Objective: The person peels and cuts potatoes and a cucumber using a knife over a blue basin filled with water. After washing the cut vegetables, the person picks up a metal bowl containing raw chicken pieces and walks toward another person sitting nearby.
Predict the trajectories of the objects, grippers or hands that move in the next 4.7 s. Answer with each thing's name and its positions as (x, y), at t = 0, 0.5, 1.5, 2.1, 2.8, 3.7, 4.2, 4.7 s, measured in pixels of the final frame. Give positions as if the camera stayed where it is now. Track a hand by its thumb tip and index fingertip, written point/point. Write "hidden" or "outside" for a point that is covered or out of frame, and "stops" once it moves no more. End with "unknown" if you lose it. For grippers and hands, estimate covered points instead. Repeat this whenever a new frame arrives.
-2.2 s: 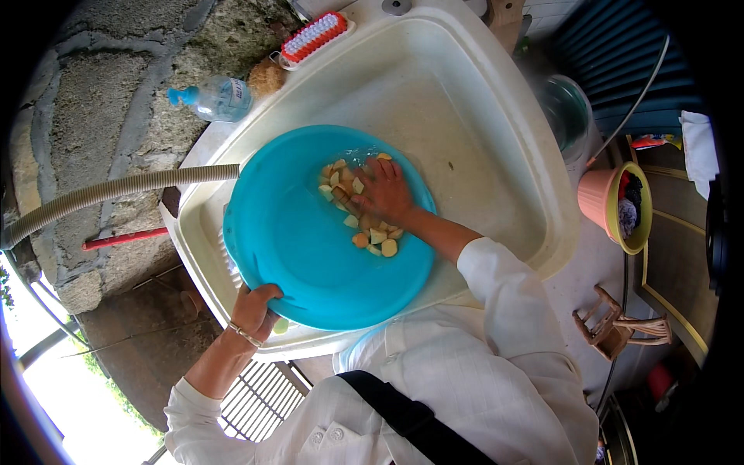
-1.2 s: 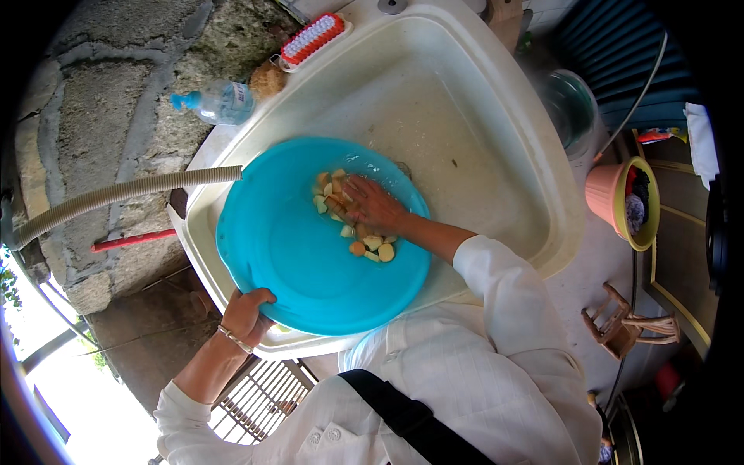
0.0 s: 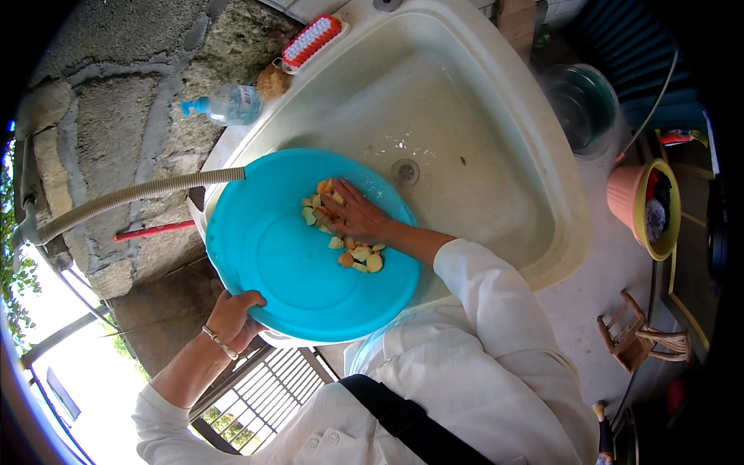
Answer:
blue plastic basin: (312, 245) (309, 256) (290, 260) (291, 267) (282, 292) (293, 327) (247, 379) (271, 397)
left hand: (265, 298)/(263, 277) (270, 311)/(264, 289) (251, 323)/(241, 298) (253, 334)/(244, 308) (243, 376)/(231, 345) (253, 412)/(252, 390) (265, 441)/(262, 430) (280, 445)/(279, 437)
right hand: (330, 227)/(324, 197) (329, 241)/(318, 212) (310, 244)/(299, 214) (311, 249)/(298, 221) (300, 272)/(285, 246) (240, 343)/(237, 330) (250, 347)/(250, 334) (234, 351)/(232, 329)

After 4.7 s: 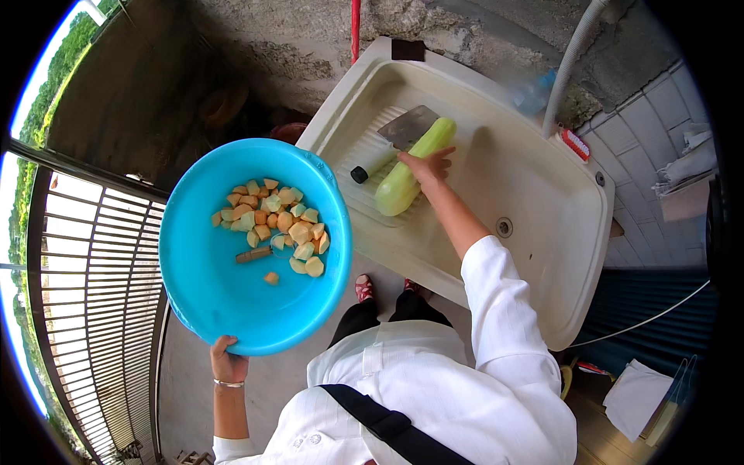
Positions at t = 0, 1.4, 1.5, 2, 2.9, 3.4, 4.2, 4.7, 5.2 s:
blue plastic basin: (256, 246) (298, 220) (299, 219) (323, 184) (391, 137) stops
large peeled cucumber: (415, 166) (397, 147) stops
cleaver with white handle: (398, 137) (419, 127) (420, 125) (484, 164) (511, 94) (414, 61) (241, 262) (254, 286) (271, 239)
left hand: (231, 336)/(228, 318) (235, 312)/(236, 294) (234, 313)/(234, 294) (245, 271)/(249, 255) (226, 311)/(228, 301) (325, 439)/(328, 436) (245, 438)/(246, 432) (211, 353)/(218, 350) (241, 320)/(243, 321)
right hand: (402, 155)/(455, 149) (350, 143)/(346, 139) (347, 144)/(344, 140) (452, 212)/(460, 179) (405, 226)/(424, 209) (362, 296)/(378, 265) (208, 399)/(211, 395) (206, 334)/(206, 327) (238, 285)/(240, 279)

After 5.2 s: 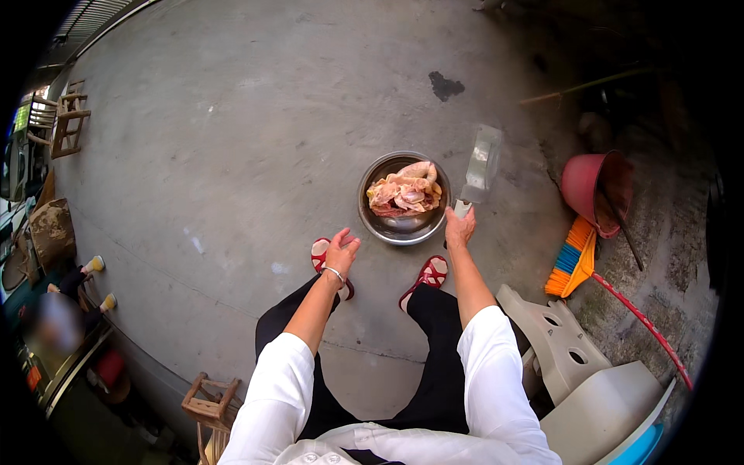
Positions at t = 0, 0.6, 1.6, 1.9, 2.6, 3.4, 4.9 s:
cleaver with white handle: (478, 174) (476, 152) hidden hidden outside outside hidden
metal bowl of raw chicken: (403, 198) (407, 196) outside outside outside outside outside
left hand: (360, 240)/(349, 229) (384, 214)/(374, 198) unknown
right hand: (447, 207)/(462, 205) (452, 174)/(464, 173) unknown

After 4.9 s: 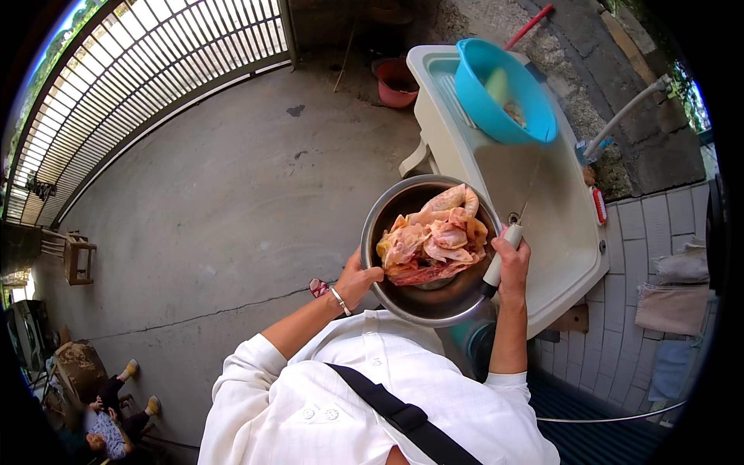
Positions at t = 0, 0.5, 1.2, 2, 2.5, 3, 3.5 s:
cleaver with white handle: (521, 215) (106, 162) (19, 230) hidden hidden hidden hidden
metal bowl of raw chicken: (431, 250) (120, 253) (31, 259) hidden hidden hidden hidden
left hand: (382, 273)/(386, 245) (119, 291)/(119, 272) (36, 275)/(37, 273) (17, 291)/(17, 291) unknown
right hand: (497, 237)/(500, 236) (115, 210)/(127, 190) (24, 238)/(25, 236) unknown

